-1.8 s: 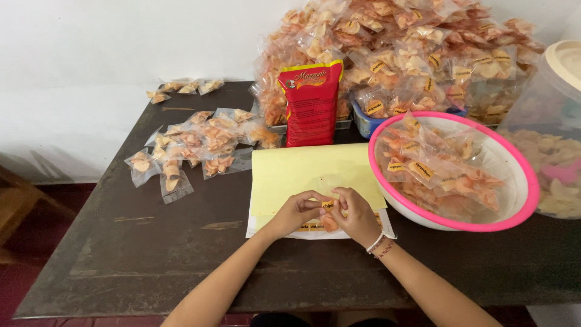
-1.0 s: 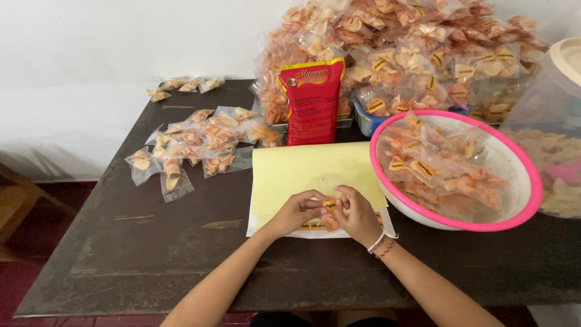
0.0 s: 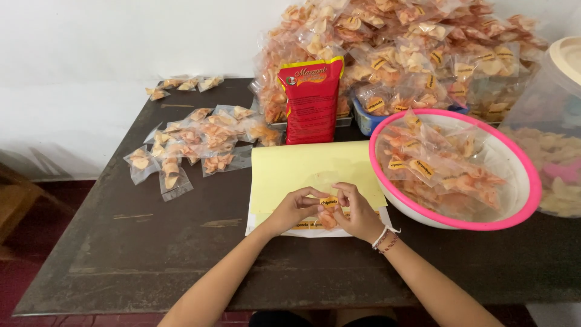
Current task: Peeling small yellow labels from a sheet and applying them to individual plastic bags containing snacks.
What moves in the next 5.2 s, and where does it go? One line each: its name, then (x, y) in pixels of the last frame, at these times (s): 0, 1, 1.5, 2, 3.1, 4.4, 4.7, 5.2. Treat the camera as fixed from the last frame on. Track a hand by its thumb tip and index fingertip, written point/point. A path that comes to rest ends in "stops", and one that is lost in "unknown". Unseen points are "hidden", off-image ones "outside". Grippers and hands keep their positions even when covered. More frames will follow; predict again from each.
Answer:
left hand: (326, 209)/(330, 197) (323, 204)/(327, 192) (321, 202)/(325, 191) (321, 205)/(327, 195) (318, 201)/(321, 196) (316, 207)/(311, 202) stops
right hand: (337, 207)/(333, 187) (334, 194)/(339, 181) (340, 192)/(332, 197) (329, 197)/(332, 202) (329, 199)/(332, 204) (334, 194)/(337, 200) stops

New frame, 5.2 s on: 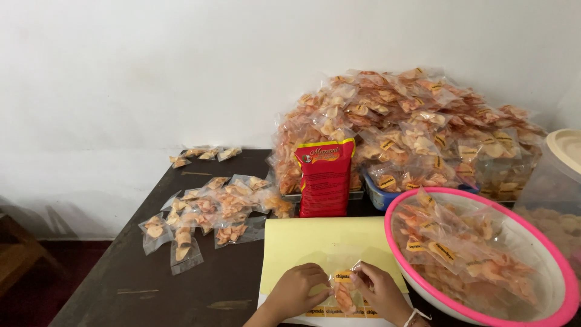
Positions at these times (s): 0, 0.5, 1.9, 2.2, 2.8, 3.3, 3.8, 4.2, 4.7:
small clear snack bag with yellow label: (344, 290) (343, 289) (344, 284) (354, 267) (372, 253) hidden hidden hidden hidden
left hand: (335, 291)/(327, 288) (332, 290)/(328, 290) (322, 291)/(315, 296) (331, 289)/(328, 288) (329, 283)/(325, 287) (331, 286)/(328, 288) (332, 296)/(329, 277) (326, 300)/(325, 268) (326, 292)/(323, 265)
right hand: (351, 275)/(355, 284) (351, 274)/(354, 282) (350, 279)/(349, 283) (363, 269)/(363, 268) (373, 277)/(365, 261) (417, 265)/(446, 248) (439, 265)/(446, 224) (370, 291)/(373, 297) (367, 297)/(364, 295)

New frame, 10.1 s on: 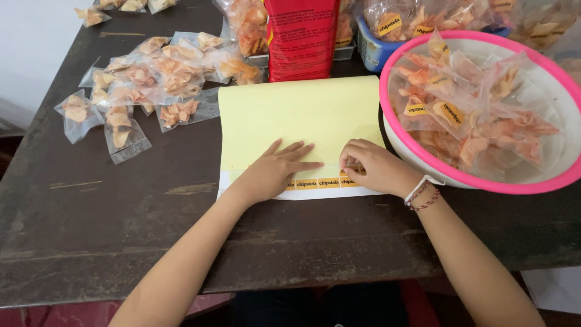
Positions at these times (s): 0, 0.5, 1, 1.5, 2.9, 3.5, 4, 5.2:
small clear snack bag: (181, 112) (181, 112) (181, 112) (181, 112) (211, 114) (310, 151) (326, 169) (330, 173)
small yellow label: (350, 171) (349, 171) (351, 170) (347, 152) (341, 135) (336, 157) (331, 161) (335, 160)
right hand: (348, 173)/(348, 170) (350, 172)/(347, 169) (351, 170)/(347, 167) (350, 158)/(348, 144) (348, 146)/(346, 121) (336, 157)/(335, 153) stops

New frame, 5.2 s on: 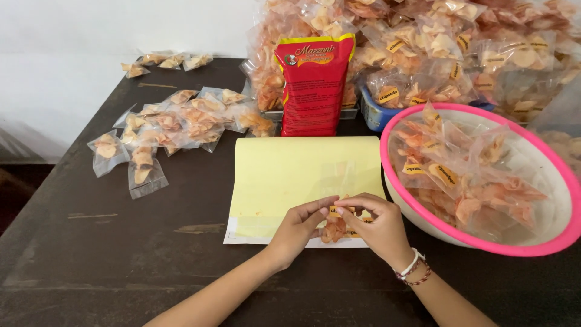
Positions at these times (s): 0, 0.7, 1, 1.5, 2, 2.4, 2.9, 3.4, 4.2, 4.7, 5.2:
right hand: (339, 212)/(336, 205) (339, 211)/(334, 203) (341, 212)/(335, 204) (339, 211)/(335, 205) (336, 208)/(335, 205) (338, 209)/(339, 208) (336, 207)/(342, 207) (335, 211)/(338, 200) (332, 211)/(346, 187) (338, 208)/(351, 190) (339, 207)/(354, 190)

